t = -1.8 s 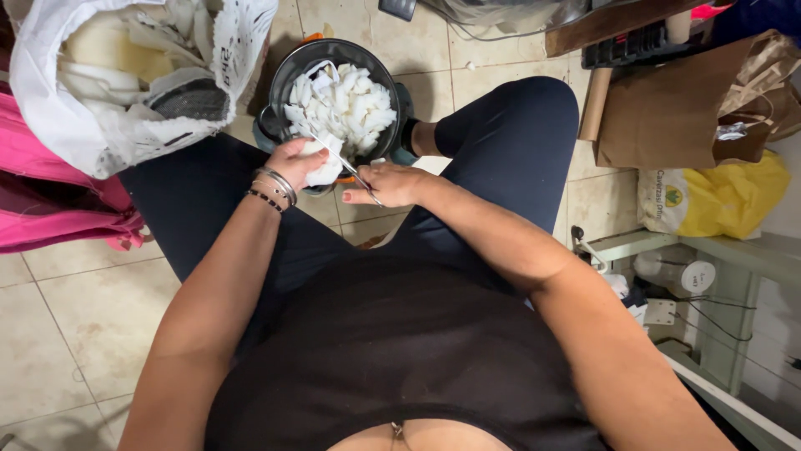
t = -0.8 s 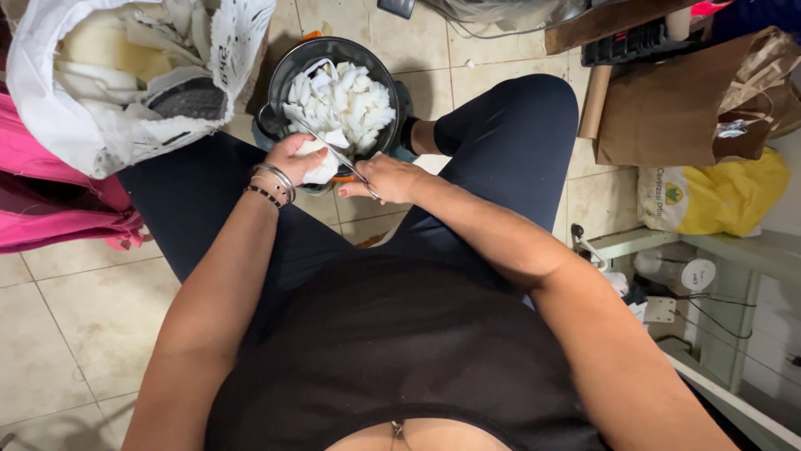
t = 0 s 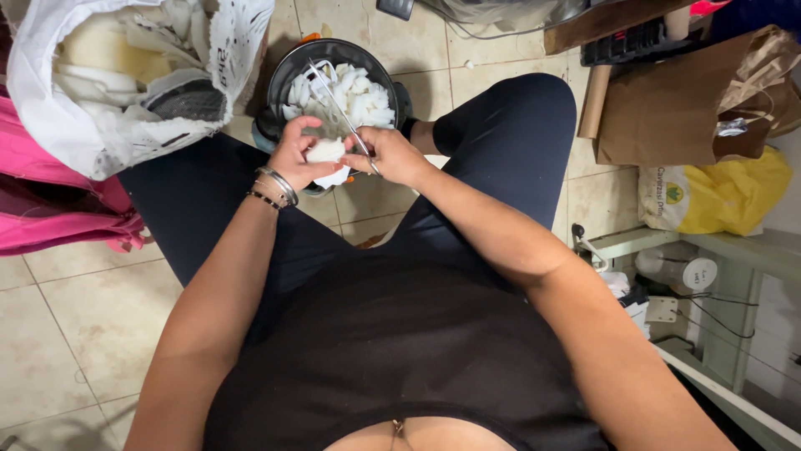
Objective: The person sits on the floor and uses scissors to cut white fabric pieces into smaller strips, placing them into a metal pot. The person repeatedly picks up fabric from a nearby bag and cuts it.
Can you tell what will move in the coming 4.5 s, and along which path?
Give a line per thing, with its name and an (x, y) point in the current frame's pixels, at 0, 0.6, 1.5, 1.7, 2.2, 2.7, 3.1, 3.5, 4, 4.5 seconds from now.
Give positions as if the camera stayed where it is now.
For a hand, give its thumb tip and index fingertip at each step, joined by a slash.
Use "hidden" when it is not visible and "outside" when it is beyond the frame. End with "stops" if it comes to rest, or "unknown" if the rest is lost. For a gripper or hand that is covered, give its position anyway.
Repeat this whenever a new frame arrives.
metal scissors: (350, 128) (351, 141) (348, 162) (344, 158) (347, 157) (347, 164) (350, 167) (351, 153) (347, 163) (347, 163)
white fabric piece: (327, 158) (309, 135) (313, 145) (325, 155) (317, 150) (323, 158) (317, 154) (310, 149) (316, 153) (326, 157)
left hand: (339, 167)/(317, 122) (318, 132)/(306, 111) (317, 133)/(314, 126) (333, 145)/(330, 136) (329, 140)/(314, 127) (331, 157)/(326, 143) (324, 143)/(315, 135) (318, 142)/(307, 121) (320, 154)/(301, 128) (326, 149)/(326, 138)
right hand: (344, 163)/(347, 146) (338, 176)/(358, 167) (336, 189)/(361, 182) (336, 193)/(360, 180) (338, 186)/(364, 188) (344, 203)/(369, 182) (337, 191)/(365, 184) (342, 185)/(367, 180) (342, 199)/(370, 181) (339, 194)/(363, 183)

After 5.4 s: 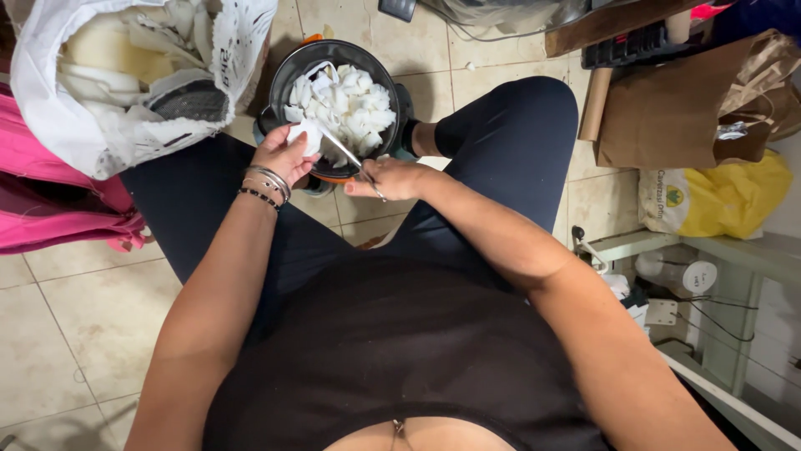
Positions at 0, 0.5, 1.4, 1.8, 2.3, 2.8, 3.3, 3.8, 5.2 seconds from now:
metal scissors: (354, 162) (347, 160) (358, 162) (348, 163) (348, 167) (350, 157) (349, 163) (349, 168) (412, 119)
white fabric piece: (305, 137) (318, 144) (311, 139) (320, 143) (330, 155) (312, 149) (327, 143) (332, 147) hidden
left hand: (308, 134)/(302, 127) (319, 152)/(317, 134) (320, 146)/(307, 127) (330, 151)/(317, 138) (329, 159)/(329, 154) (318, 145)/(317, 131) (329, 147)/(316, 137) (330, 153)/(307, 144) (155, 40)/(159, 46)
right hand: (342, 188)/(368, 186) (337, 191)/(366, 184) (346, 196)/(372, 179) (338, 194)/(369, 184) (338, 195)/(365, 189) (342, 187)/(364, 188) (338, 196)/(367, 187) (339, 195)/(366, 191) (391, 154)/(397, 158)

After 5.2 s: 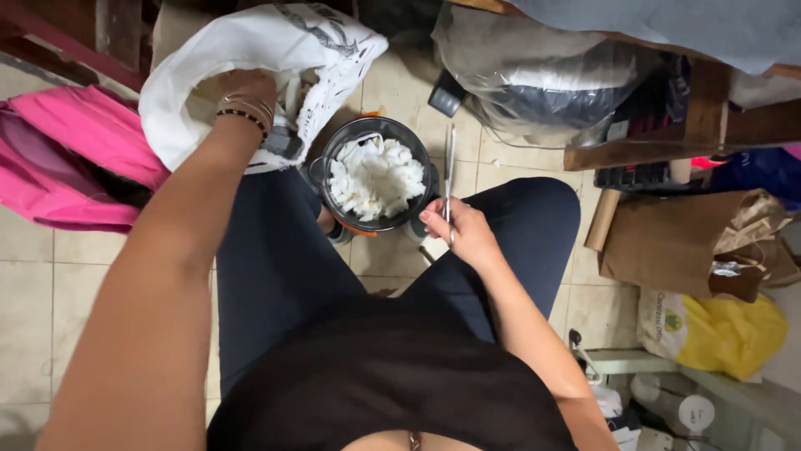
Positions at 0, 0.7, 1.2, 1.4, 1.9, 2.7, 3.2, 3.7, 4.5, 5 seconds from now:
metal scissors: (448, 190) (418, 190) (391, 202) (387, 203) (386, 208) (383, 213) (386, 222) (382, 214) (378, 210) (395, 196)
white fabric piece: hidden hidden (374, 185) (369, 184) (356, 186) (360, 190) (352, 181) (361, 193) hidden hidden
left hand: (256, 88)/(256, 93) (273, 102)/(263, 97) (361, 189)/(365, 185) (361, 190)/(363, 187) (342, 185)/(350, 179) (349, 185)/(357, 179) (340, 184)/(343, 173) (350, 190)/(352, 180) (363, 197)/(361, 187) (362, 188)/(357, 173)
right hand: (424, 215)/(427, 220) (404, 217)/(407, 215) (381, 232)/(391, 230) (378, 227)/(388, 233) (376, 230)/(392, 239) (375, 238)/(390, 242) (377, 237)/(390, 247) (373, 239)/(388, 244) (371, 233)/(382, 240) (387, 203)/(391, 229)

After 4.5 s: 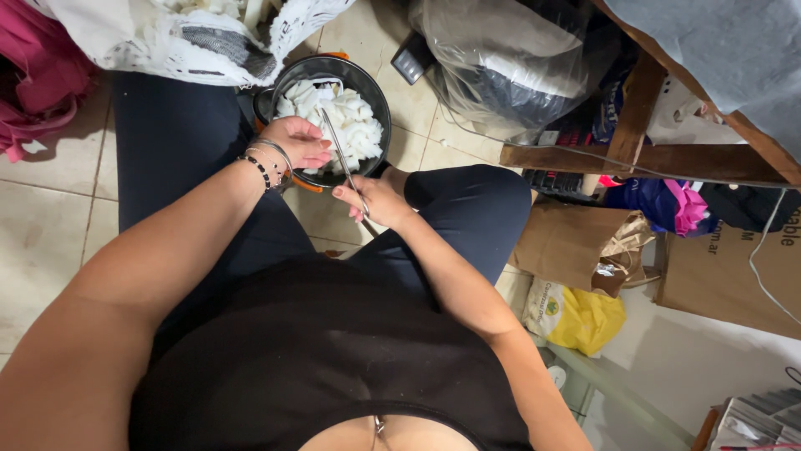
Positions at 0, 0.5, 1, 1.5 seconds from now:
metal scissors: (344, 165) (365, 154) (391, 140) (383, 141)
left hand: (326, 148)/(323, 136) (321, 137)/(317, 119) (225, 43)/(223, 28) (183, 5)/outside
right hand: (334, 188)/(342, 198) (357, 159)/(352, 189) (375, 150)/(371, 171) (365, 156)/(363, 167)

